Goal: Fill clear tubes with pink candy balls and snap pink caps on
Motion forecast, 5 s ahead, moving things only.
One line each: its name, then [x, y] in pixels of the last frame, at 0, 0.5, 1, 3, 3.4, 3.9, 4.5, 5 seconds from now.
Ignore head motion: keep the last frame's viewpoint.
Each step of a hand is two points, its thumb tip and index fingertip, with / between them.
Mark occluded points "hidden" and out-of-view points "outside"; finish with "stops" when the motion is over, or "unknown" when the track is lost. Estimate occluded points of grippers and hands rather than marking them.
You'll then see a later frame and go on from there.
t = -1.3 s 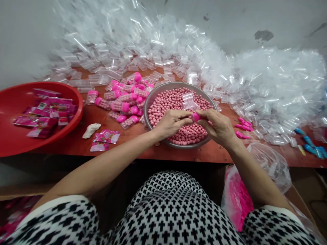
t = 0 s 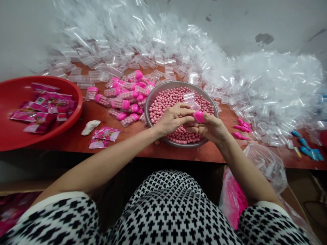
pink flip cap: [199, 117] [194, 110] hidden hidden hidden hidden hidden hidden
clear plastic tube: [191, 105] [191, 105] [191, 105] [210, 120] [196, 117] [192, 115] [189, 118] [185, 111]
pink flip cap: [241, 136] [241, 136] [241, 136] hidden [217, 116] [202, 120] [196, 119] [198, 112]
left hand: [194, 119]/[198, 115] [192, 112]/[195, 111] [174, 93]/[173, 90] [211, 125]/[207, 120] [202, 121]/[200, 118] [194, 120]/[196, 120] [193, 122]/[196, 121] [195, 114]/[195, 111]
right hand: [202, 114]/[192, 117] [200, 103]/[187, 112] [216, 108]/[211, 108] unknown

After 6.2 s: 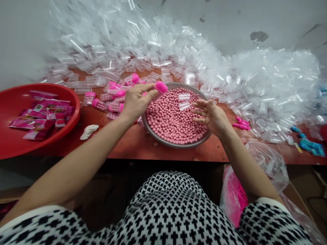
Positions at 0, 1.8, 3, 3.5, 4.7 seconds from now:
clear plastic tube: [152, 91] hidden hidden [136, 92] [136, 92]
clear plastic tube: [184, 105] [186, 119] [194, 115] [191, 121] [182, 123]
pink flip cap: hidden [228, 126] [225, 127] [212, 108] [187, 120]
left hand: [160, 93]/[161, 88] [182, 119]/[178, 122] [197, 118]/[197, 115] [193, 124]/[196, 124] [188, 125]/[183, 131]
right hand: [208, 97]/[196, 103] [232, 130]/[230, 127] [228, 129]/[226, 128] [211, 118]/[208, 110] [193, 127]/[185, 119]

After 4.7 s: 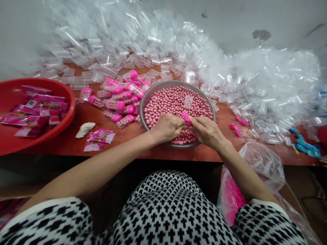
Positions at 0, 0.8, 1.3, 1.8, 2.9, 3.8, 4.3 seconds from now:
clear plastic tube: [181, 122] [183, 115] [175, 106] hidden hidden hidden hidden
pink flip cap: [187, 119] [189, 111] [182, 101] hidden hidden hidden hidden
clear plastic tube: [189, 102] [189, 102] [189, 102] [189, 102] [197, 112] [184, 111] [189, 113]
pink flip cap: [236, 129] [236, 129] [236, 129] [236, 129] [234, 126] [209, 115] [197, 113]
left hand: [188, 124]/[182, 130] [188, 117]/[188, 118] [180, 105]/[180, 106] [179, 92]/[175, 94] [200, 118]/[195, 115] [188, 116]/[186, 115] [192, 118]/[193, 119]
right hand: [193, 126]/[185, 118] [182, 124]/[190, 101] [182, 121]/[193, 94] [202, 118]/[203, 107] [235, 123]/[235, 121] [208, 112]/[206, 106] [195, 115]/[193, 110]

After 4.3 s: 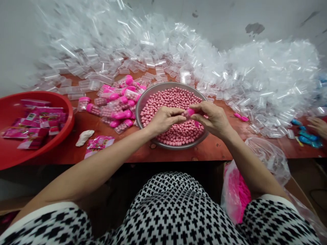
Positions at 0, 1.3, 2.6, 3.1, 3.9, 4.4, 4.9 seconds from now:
clear plastic tube: hidden hidden [209, 103] [211, 108] [196, 115] [194, 120] [194, 114]
pink flip cap: [241, 117] [241, 117] [241, 117] [240, 119] [237, 121] [233, 130] [244, 127]
left hand: [188, 119]/[189, 119] [188, 121]/[189, 119] [209, 109]/[216, 101] [210, 112]/[208, 109] [199, 117]/[192, 113] [201, 123]/[196, 122] [199, 116]/[193, 113]
right hand: [190, 115]/[188, 111] [192, 114]/[189, 116] [214, 110]/[216, 107] [238, 113]/[234, 114] [235, 118]/[237, 121] [235, 129]/[229, 124] [236, 134]/[227, 128]

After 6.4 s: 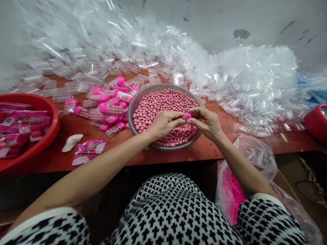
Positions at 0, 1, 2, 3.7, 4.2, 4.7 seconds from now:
clear plastic tube: [181, 119] [185, 119] [107, 88] hidden hidden hidden
pink flip cap: [188, 118] [196, 118] [115, 84] hidden hidden hidden
metal bowl of pink candy balls: [165, 116] [165, 116] [168, 118] [201, 135] stops
handful of clear plastic tubes: hidden hidden hidden [182, 95] [191, 76] [206, 106]
left hand: [187, 121]/[190, 121] [190, 122]/[194, 117] [148, 84]/[145, 74] [178, 100]/[178, 86] unknown
right hand: [186, 119]/[188, 115] [201, 115]/[195, 112] [188, 129]/[195, 134] [185, 104]/[183, 88] [188, 82]/[188, 72] [209, 112]/[207, 104]

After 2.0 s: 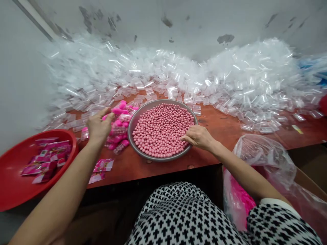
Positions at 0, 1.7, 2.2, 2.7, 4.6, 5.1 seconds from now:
metal bowl of pink candy balls: [163, 130] [196, 141] stops
handful of clear plastic tubes: hidden [178, 104] [181, 87] [199, 112] [165, 125] [165, 125]
handful of pink flip caps: hidden hidden hidden hidden [250, 193] [238, 197]
left hand: [136, 108]/[134, 99] [173, 111]/[172, 97] unknown
right hand: [180, 139]/[190, 142] [182, 112]/[178, 98] [177, 94]/[177, 85] [200, 118]/[198, 111] unknown

